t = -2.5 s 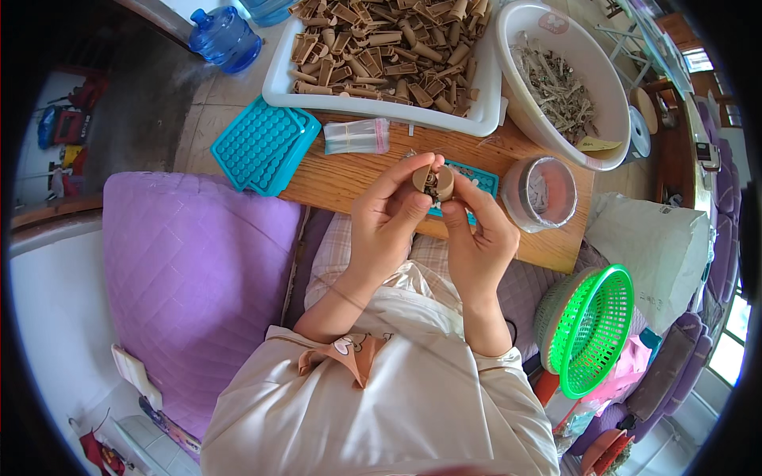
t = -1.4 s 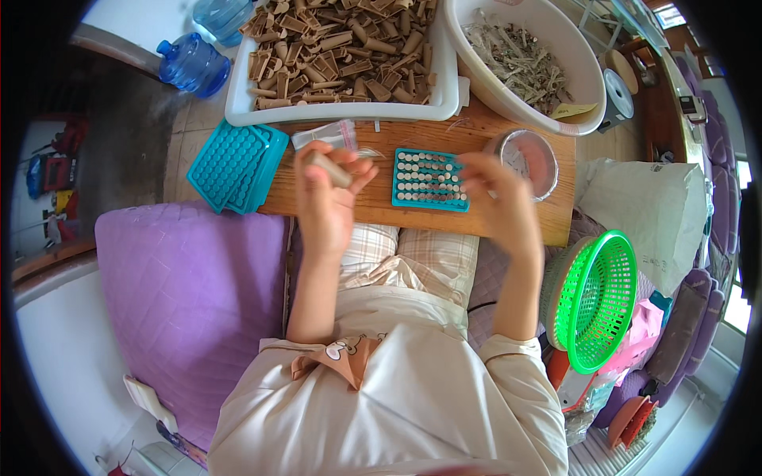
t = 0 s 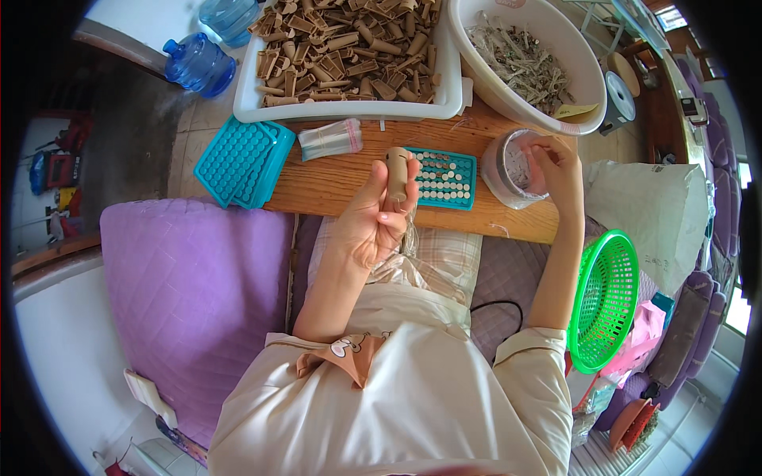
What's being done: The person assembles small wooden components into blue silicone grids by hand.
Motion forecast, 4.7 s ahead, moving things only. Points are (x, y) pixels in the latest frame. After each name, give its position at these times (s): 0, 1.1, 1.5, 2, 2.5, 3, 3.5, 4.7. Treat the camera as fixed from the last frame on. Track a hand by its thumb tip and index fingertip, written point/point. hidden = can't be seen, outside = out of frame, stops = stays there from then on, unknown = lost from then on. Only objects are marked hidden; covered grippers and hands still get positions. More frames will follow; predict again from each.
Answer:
brown cylindrical casing: (396, 175) (436, 204) (463, 214) hidden hidden hidden hidden hidden
brown half-shell casing: hidden hidden hidden hidden hidden (379, 53) (427, 89) (408, 177)
small light module with clear strands: hidden hidden hidden hidden hidden hidden (515, 64) (455, 173)
left hand: (368, 162)/(405, 158) (428, 189)/(445, 184) (457, 198)/(472, 197) (393, 85)/(387, 74) (392, 84)/(387, 74) (393, 50)/(382, 51) (472, 96)/(452, 76) (396, 166)/(422, 148)
right hand: (535, 148)/(532, 141) (458, 192)/(459, 190) (479, 209)/(482, 201) (599, 285)/(600, 284) (561, 93)/(559, 82) (504, 19)/(503, 19) (514, 68)/(523, 58) (455, 180)/(463, 160)

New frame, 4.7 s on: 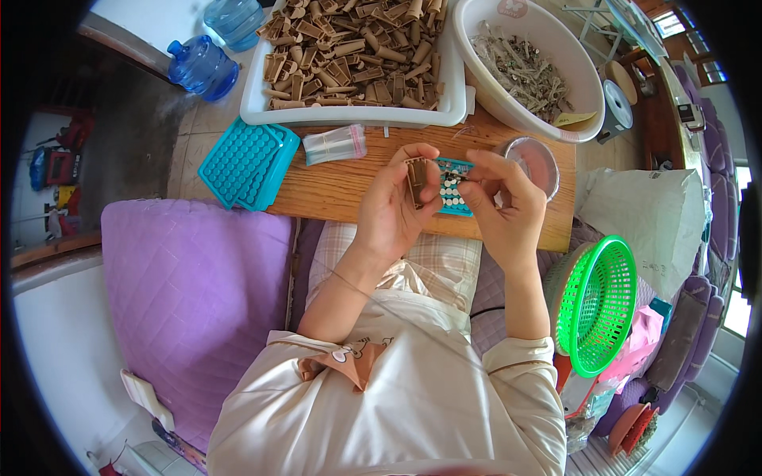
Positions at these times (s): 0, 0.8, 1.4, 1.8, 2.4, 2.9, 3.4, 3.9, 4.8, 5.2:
brown half-shell casing: (417, 181) (411, 176) (412, 181) (410, 181) (414, 182) (401, 187) (398, 194) (403, 205) (419, 215) (417, 214)
small light module with clear strands: (462, 177) (416, 184) (431, 193) (426, 192) (419, 186) (404, 188) (398, 192) (403, 201) hidden hidden
left hand: (406, 170)/(431, 153) (416, 195)/(419, 154) (406, 181)/(412, 151) (406, 179)/(408, 149) (391, 176)/(409, 154) (400, 191)/(397, 165) (401, 194)/(400, 173) (401, 202)/(405, 176) (420, 209)/(428, 195) (419, 207)/(428, 195)
right hand: (462, 184)/(470, 166) (434, 209)/(428, 189) (439, 201)/(441, 176) (445, 198)/(448, 178) (438, 204)/(449, 177) (421, 204)/(426, 167) (469, 195)/(473, 177) (463, 199)/(463, 193) (449, 215)/(451, 198) (462, 211)/(462, 195)

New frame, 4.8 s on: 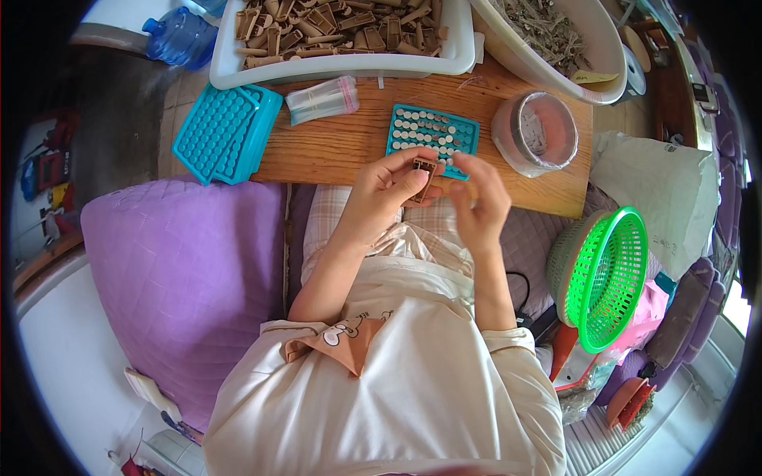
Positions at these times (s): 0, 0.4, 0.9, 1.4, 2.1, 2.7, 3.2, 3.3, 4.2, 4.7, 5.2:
brown half-shell casing: (420, 178) (418, 177) (429, 177) (402, 171) (422, 167) (419, 169) (421, 166) (419, 168) (380, 162) (346, 137) (334, 133)
left hand: (421, 172)/(430, 155) (421, 170)/(430, 154) (434, 187)/(440, 161) (406, 165)/(417, 154) (423, 177)/(429, 151) (427, 182)/(427, 152) (423, 175)/(428, 145) (422, 179)/(426, 146) (381, 170)/(389, 152) (333, 125)/(346, 108) (318, 128)/(322, 102)
right hand: (455, 177)/(458, 159) (469, 170)/(469, 154) (445, 184)/(449, 176) (471, 147)/(475, 131) (438, 172)/(450, 162) (433, 176)/(442, 167) (431, 173)/(442, 172) (429, 172)/(438, 171) (396, 133)/(373, 120) (393, 36)/(381, 33) (413, 24)/(394, 20)

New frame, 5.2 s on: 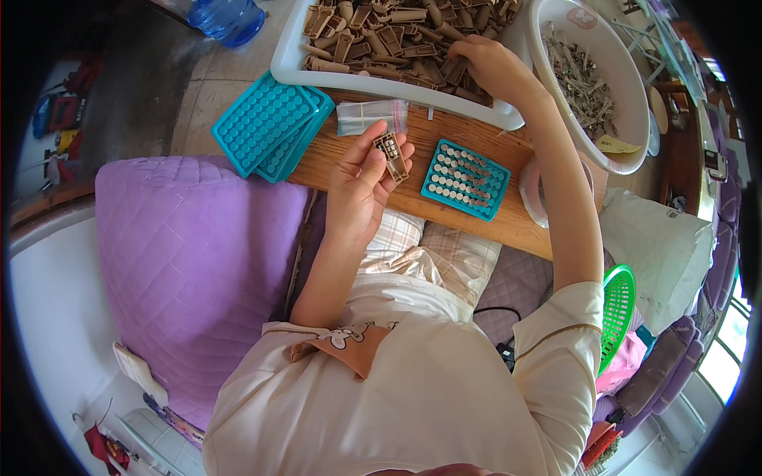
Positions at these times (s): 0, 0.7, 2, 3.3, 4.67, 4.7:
brown half-shell casing: (392, 157) (402, 164) (466, 203) (440, 188) (463, 205) (465, 204)
brown half-shell cover: hidden (453, 76) (482, 206) (444, 189) (465, 205) (467, 205)
small light module with clear strands: (391, 155) (401, 160) (471, 174) hidden hidden hidden
left hand: (380, 150)/(385, 123) (391, 159)/(397, 133) (475, 228)/(470, 180) (420, 163)/(458, 169) (441, 177)/(475, 189) (442, 178)/(476, 190)
right hand: (474, 64)/(457, 55) (463, 77)/(457, 69) (470, 225)/(483, 208) (561, 177)/(556, 165) (492, 188)/(488, 180) (493, 188)/(490, 181)

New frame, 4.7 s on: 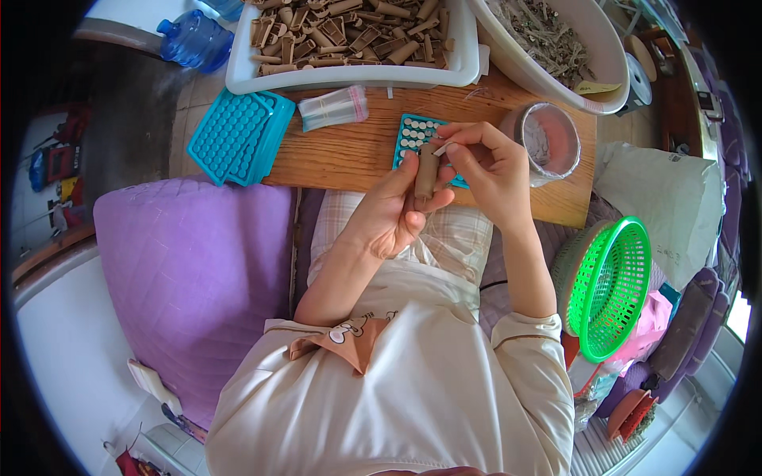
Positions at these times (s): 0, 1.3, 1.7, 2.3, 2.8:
brown half-shell casing: (426, 171) (413, 170) (447, 227) (470, 235) hidden
brown half-shell cover: (429, 171) (415, 172) (449, 229) (474, 237) hidden
small light module with clear strands: hidden (449, 173) (450, 166) (511, 243) hidden
left hand: (396, 149)/(437, 155) (413, 183)/(433, 161) (428, 275)/(447, 263) (495, 263)/(495, 214) (407, 196)/(398, 158)
right hand: (450, 148)/(446, 142) (494, 162)/(472, 165) (476, 226)/(420, 216) (459, 244)/(454, 232) (585, 291)/(589, 287)

